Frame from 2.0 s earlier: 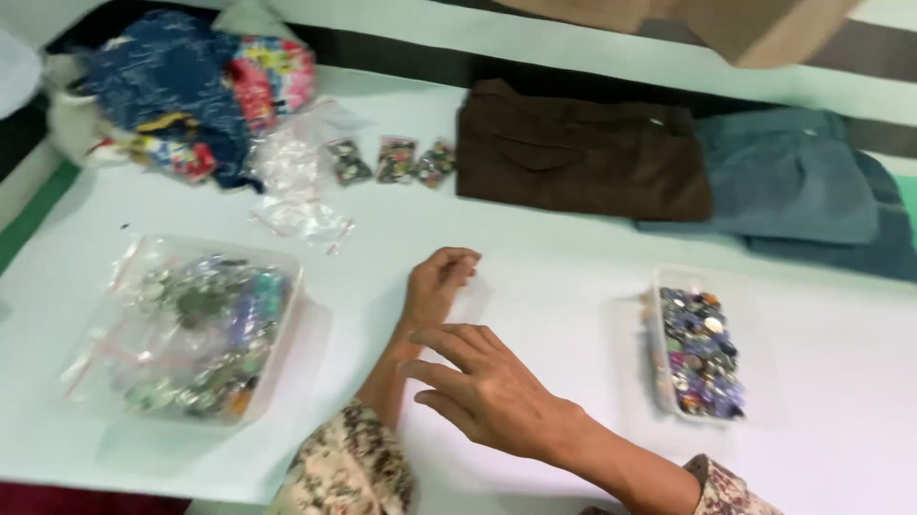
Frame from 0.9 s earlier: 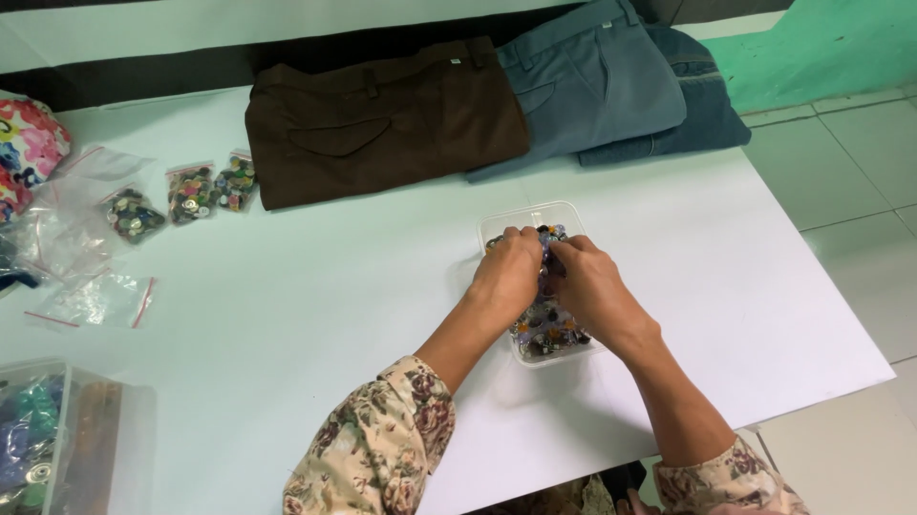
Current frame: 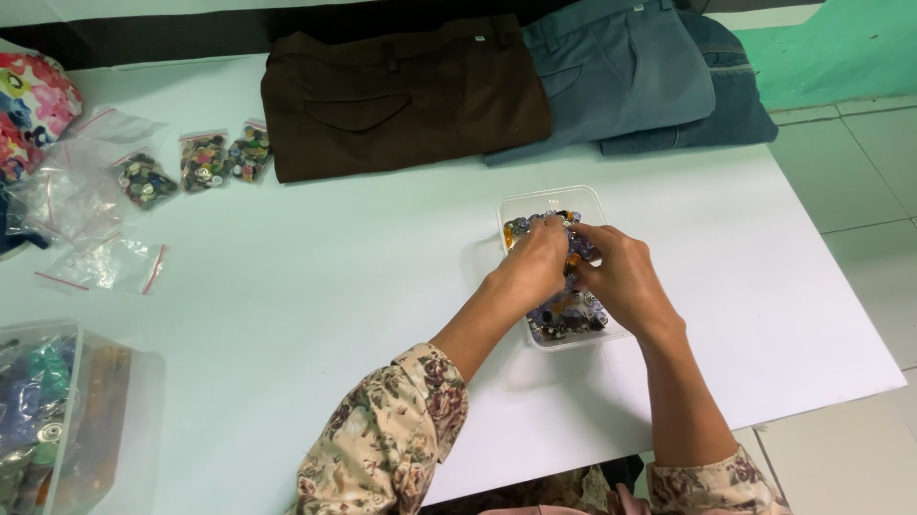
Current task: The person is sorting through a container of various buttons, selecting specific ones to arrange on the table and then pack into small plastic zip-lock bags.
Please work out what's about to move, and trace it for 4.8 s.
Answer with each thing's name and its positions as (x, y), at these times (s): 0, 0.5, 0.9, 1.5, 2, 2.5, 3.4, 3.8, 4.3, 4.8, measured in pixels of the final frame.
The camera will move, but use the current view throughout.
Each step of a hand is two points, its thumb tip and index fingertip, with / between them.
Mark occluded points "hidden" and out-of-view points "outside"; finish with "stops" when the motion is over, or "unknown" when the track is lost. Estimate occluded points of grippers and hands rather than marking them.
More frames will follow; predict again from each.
left hand: (544, 260)/(548, 236) (538, 285)/(538, 270) (546, 281)/(545, 253) (557, 273)/(564, 256) (562, 271)/(572, 258) (538, 274)/(549, 274) (541, 289)/(545, 280) (517, 294)/(516, 279) (391, 325)/(388, 312) (493, 301)/(492, 288)
right hand: (578, 267)/(574, 230) (578, 325)/(567, 268) (567, 284)/(563, 245) (584, 278)/(586, 252) (587, 288)/(586, 257) (592, 290)/(584, 277) (584, 310)/(574, 297) (551, 294)/(543, 284) (417, 311)/(412, 309) (536, 296)/(529, 287)

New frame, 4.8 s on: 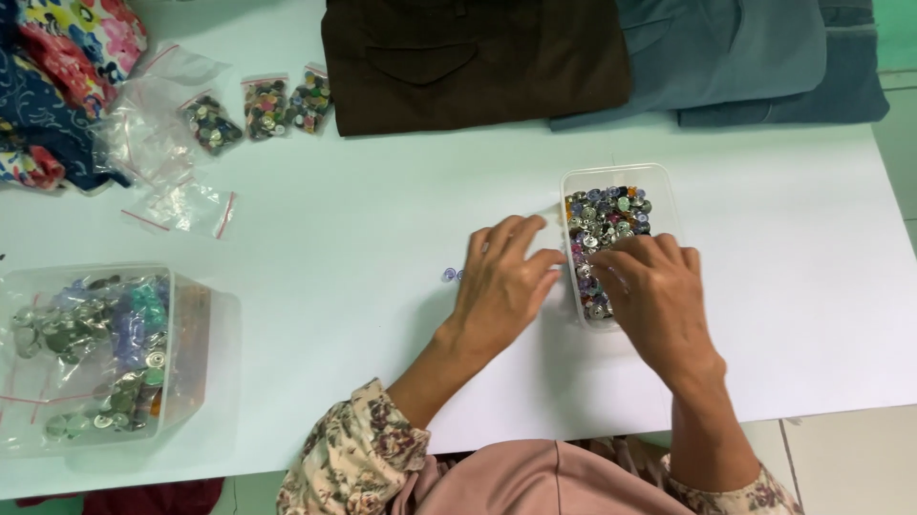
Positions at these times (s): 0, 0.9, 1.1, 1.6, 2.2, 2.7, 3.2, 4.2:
lavender button: hidden hidden (493, 281) (456, 299) stops
lavender button: hidden hidden (533, 287) (466, 300) stops
lavender button: hidden hidden hidden hidden hidden hidden (492, 320) (468, 321)
left hand: (556, 274)/(557, 261) (593, 274)/(590, 263) (488, 291)/(481, 279) (455, 310)/(449, 296) (582, 282)/(581, 278) (584, 276)/(586, 268) (452, 325)/(443, 315) (589, 289)/(586, 280)
right hand: (599, 272)/(594, 262) (615, 275)/(614, 264) (537, 294)/(534, 279) (472, 303)/(470, 293) (612, 286)/(609, 275) (611, 284)/(609, 274) (493, 321)/(486, 314) (624, 278)/(623, 263)

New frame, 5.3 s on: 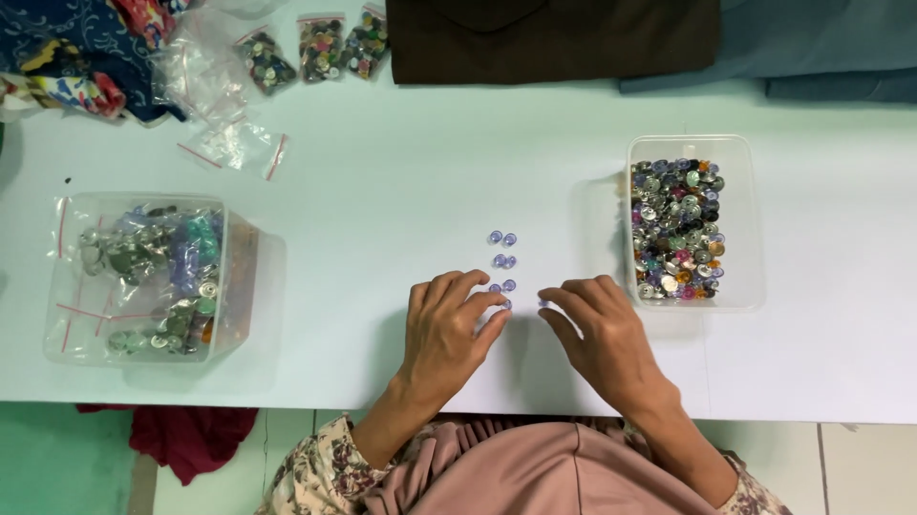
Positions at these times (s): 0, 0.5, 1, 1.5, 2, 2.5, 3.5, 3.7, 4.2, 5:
small clear zip bag with red seal: (252, 150) (252, 150) (252, 150) (252, 150) (252, 150) (252, 150) (228, 148) (263, 145) (304, 147) (394, 182)
small clear zip bag with red seal: (212, 142) (212, 142) (212, 142) (212, 142) (212, 142) (212, 142) (212, 142) (212, 142) (229, 141) (347, 246)
lavender button: (506, 303) (496, 314) stops
lavender button: (543, 303) (525, 309) (508, 313) stops
lavender button: hidden hidden hidden hidden hidden (500, 336) (479, 336) stops
lavender button: hidden hidden hidden hidden hidden (530, 330) (501, 334) stops
left hand: (507, 314)/(500, 303) (517, 313)/(510, 300) (634, 283)/(643, 288) (639, 275)/(638, 269) (646, 282)/(642, 273) (504, 344)/(494, 332) (292, 180)/(258, 164) (311, 179)/(296, 169) (327, 177)/(326, 198) (457, 246)/(452, 256)
right hand: (544, 309)/(540, 296) (534, 314)/(530, 304) (681, 272)/(679, 261) (667, 280)/(656, 269) (677, 270)/(674, 257) (536, 332)/(529, 325) (332, 204)/(319, 191) (279, 161)/(257, 145) (249, 178)/(219, 165) (386, 231)/(340, 227)

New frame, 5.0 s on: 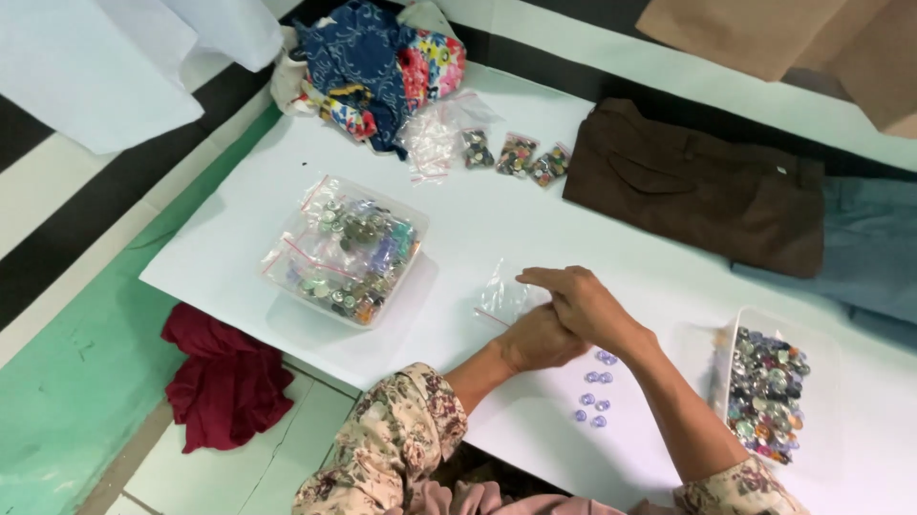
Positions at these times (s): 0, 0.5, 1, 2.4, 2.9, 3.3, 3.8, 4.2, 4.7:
small clear zip bag with red seal: (566, 262) (631, 303) (617, 307) (585, 287) (591, 297) (598, 311) (593, 301) (599, 308) (604, 321)
lavender button: (601, 337) (601, 337) (601, 337) (601, 337) (617, 330) (631, 325) hidden hidden hidden
lavender button: (612, 343) (612, 343) (612, 343) (612, 343) (625, 335) (636, 328) hidden hidden hidden
lavender button: (600, 356) (600, 356) (600, 356) (600, 356) (600, 356) (600, 356) (600, 356) (613, 347) (629, 335)
lavender button: (610, 359) (610, 359) (610, 359) (610, 359) (610, 359) (610, 359) (610, 359) (620, 350) (634, 337)
left hand: (585, 332)/(575, 338) (644, 323)/(654, 285) (616, 313)/(615, 306) (598, 310)/(601, 269) (599, 321)/(606, 276) (611, 335)/(617, 293) (606, 326)/(610, 283) (607, 330)/(614, 286) (614, 345)/(623, 303)
right hand: (556, 293)/(519, 277) (650, 316)/(647, 305) (652, 323)/(661, 305) (639, 324)/(639, 316) (597, 332)/(596, 324) (632, 322)/(637, 309) (624, 344)/(627, 333) (591, 352)/(589, 342) (628, 332)/(631, 319)

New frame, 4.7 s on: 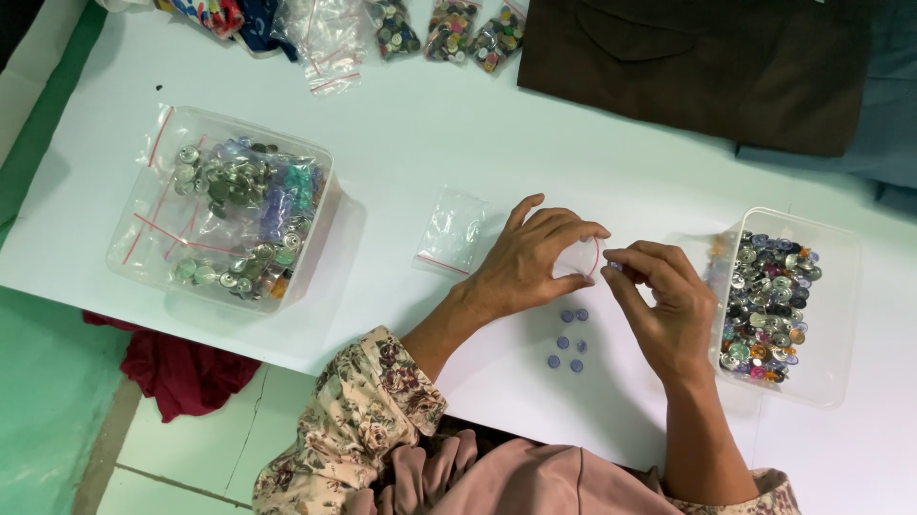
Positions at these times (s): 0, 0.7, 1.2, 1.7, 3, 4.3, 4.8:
small clear zip bag with red seal: (579, 257) (573, 254) (575, 255) (586, 275) (587, 279) (584, 277) (587, 235)
lavender button: (553, 360) (553, 360) (553, 360) (553, 360) (553, 360) (595, 281) hidden
lavender button: (576, 365) (576, 365) (576, 365) (576, 365) (576, 365) (599, 279) hidden
left hand: (593, 282)/(603, 230) (585, 275)/(595, 222) (585, 278)/(596, 225) (595, 300)/(612, 249) (597, 306)/(617, 256) (594, 304)/(614, 252) (594, 252)/(613, 218)
right hand: (609, 270)/(612, 254) (567, 323)/(571, 303) (568, 315)/(567, 301) (613, 295)/(620, 275) (609, 291)/(614, 274) (610, 285)/(612, 273) (611, 267)/(619, 237)

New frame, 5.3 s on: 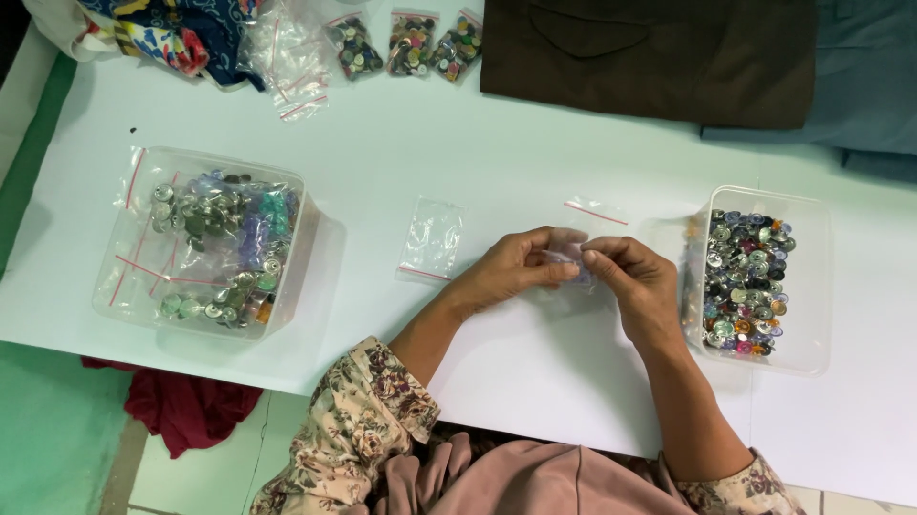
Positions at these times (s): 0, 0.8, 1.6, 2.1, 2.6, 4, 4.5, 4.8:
left hand: (578, 274)/(586, 238) (570, 254)/(568, 245) (576, 252)/(576, 243) (575, 253)/(564, 263) (577, 269)/(565, 273) (582, 261)/(570, 257) (576, 255)/(568, 247) (574, 250)/(567, 241)
right hand: (584, 253)/(583, 249) (582, 251)/(579, 246) (590, 250)/(588, 253) (587, 258)/(586, 257) (592, 254)/(588, 248) (590, 254)/(589, 248) (579, 259)/(581, 250) (567, 269)/(571, 262)

